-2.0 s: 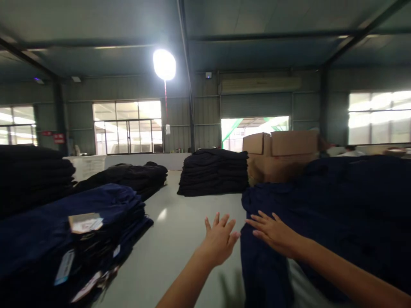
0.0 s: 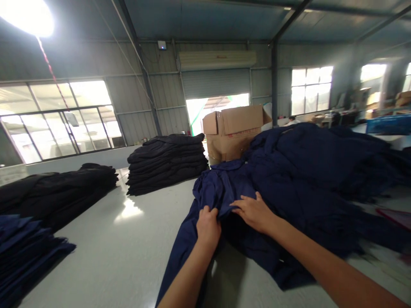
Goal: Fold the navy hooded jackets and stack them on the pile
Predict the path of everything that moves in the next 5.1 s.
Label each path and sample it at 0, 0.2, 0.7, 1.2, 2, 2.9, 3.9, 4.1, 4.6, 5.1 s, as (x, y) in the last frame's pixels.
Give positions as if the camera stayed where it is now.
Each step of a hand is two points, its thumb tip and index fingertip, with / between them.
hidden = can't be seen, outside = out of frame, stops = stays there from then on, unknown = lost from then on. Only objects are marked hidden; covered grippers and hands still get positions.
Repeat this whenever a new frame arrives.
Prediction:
navy hooded jacket: (238, 205) (235, 208) (229, 211) (181, 256) (162, 283) (168, 287) (149, 300) (149, 301) outside (147, 295)
left hand: (215, 221)/(218, 216) (191, 212)/(201, 209) (141, 230)/(150, 233) outside (109, 284)/(112, 266) (131, 301)/(135, 273) unknown
right hand: (232, 209)/(228, 207) (228, 213)/(218, 203) (200, 234)/(189, 223) outside (146, 276)/(153, 270) (178, 279)/(178, 255) (148, 296)/(152, 267) (148, 297)/(153, 268) outside/(154, 293) (138, 251)/(139, 250)

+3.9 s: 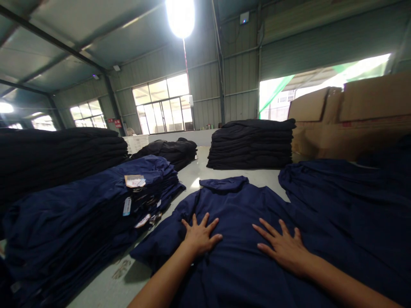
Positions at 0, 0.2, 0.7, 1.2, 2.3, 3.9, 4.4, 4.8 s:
navy hooded jacket: (236, 248) (237, 249) (239, 254) (236, 243) (231, 236) (234, 234) (234, 235) (229, 237)
right hand: (258, 243)/(253, 226) (258, 245)/(254, 227) (271, 271)/(262, 244) (242, 208)/(239, 207) (215, 204)/(213, 202) (276, 190)/(267, 189) (256, 208)/(249, 205) (244, 206)/(246, 209)

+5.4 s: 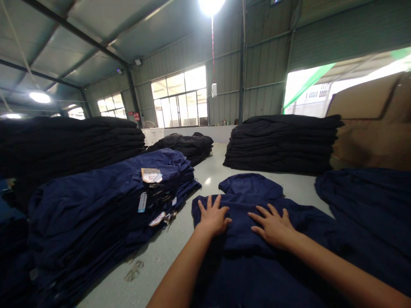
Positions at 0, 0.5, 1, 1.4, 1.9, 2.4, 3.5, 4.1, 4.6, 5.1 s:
navy hooded jacket: (254, 252) (256, 260) (256, 260) (256, 260) (256, 260) (259, 255) (276, 259) (272, 256) (260, 248) (258, 250)
left hand: (230, 222)/(228, 210) (240, 231)/(230, 215) (252, 238)/(243, 219) (237, 233)/(233, 217) (311, 251)/(299, 231) (334, 273)/(313, 271) (329, 254)/(325, 244) (235, 213)/(237, 207) (219, 201)/(216, 199) (207, 193)/(205, 194)
right hand: (253, 226)/(250, 215) (277, 230)/(269, 217) (286, 236)/(277, 221) (297, 236)/(283, 219) (320, 231)/(306, 215) (341, 246)/(319, 243) (360, 214)/(349, 212) (361, 230)/(331, 213) unknown

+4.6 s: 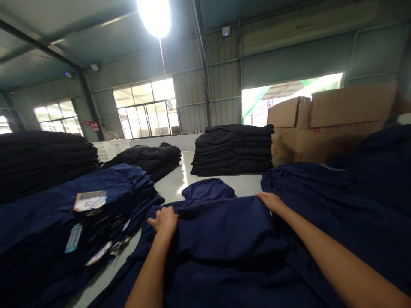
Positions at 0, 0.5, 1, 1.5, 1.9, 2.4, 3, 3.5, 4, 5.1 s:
navy hooded jacket: (222, 252) (219, 256) (218, 256) (214, 261) (213, 260) (217, 288) (212, 264) (211, 254) (209, 261) (208, 260)
left hand: (175, 215)/(173, 214) (164, 209)/(162, 210) (176, 218)/(179, 215) (203, 238)/(193, 220) (203, 240)/(193, 218) (205, 288)/(191, 255) (191, 220)/(188, 215) (185, 209)/(182, 206) (179, 202)/(179, 212) (174, 221)/(167, 223)

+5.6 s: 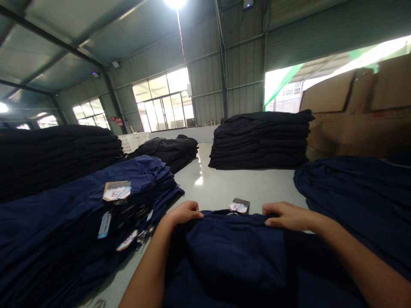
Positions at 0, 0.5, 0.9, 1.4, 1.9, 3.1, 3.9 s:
navy hooded jacket: (238, 264) (238, 264) (237, 278) (237, 278) (237, 278) (238, 264) (239, 252)
left hand: (203, 216)/(196, 216) (236, 256)/(234, 222) (232, 261)/(229, 220) (240, 290)/(231, 242) outside/(226, 257) (197, 225)/(198, 216) (196, 183)/(199, 175)
right hand: (266, 222)/(268, 223) (241, 229)/(236, 214) (235, 240)/(237, 220) (247, 270)/(239, 244) outside/(255, 265) (278, 230)/(272, 224) (277, 177)/(276, 178)

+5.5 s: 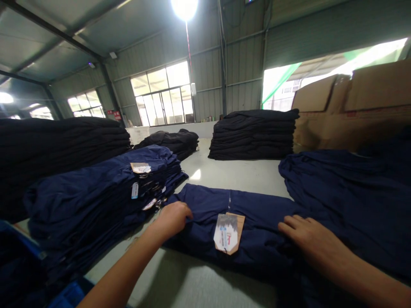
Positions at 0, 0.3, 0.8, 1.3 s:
right hand: (302, 231)/(280, 232) (306, 242)/(284, 240) (253, 215)/(251, 202) (256, 224)/(255, 210)

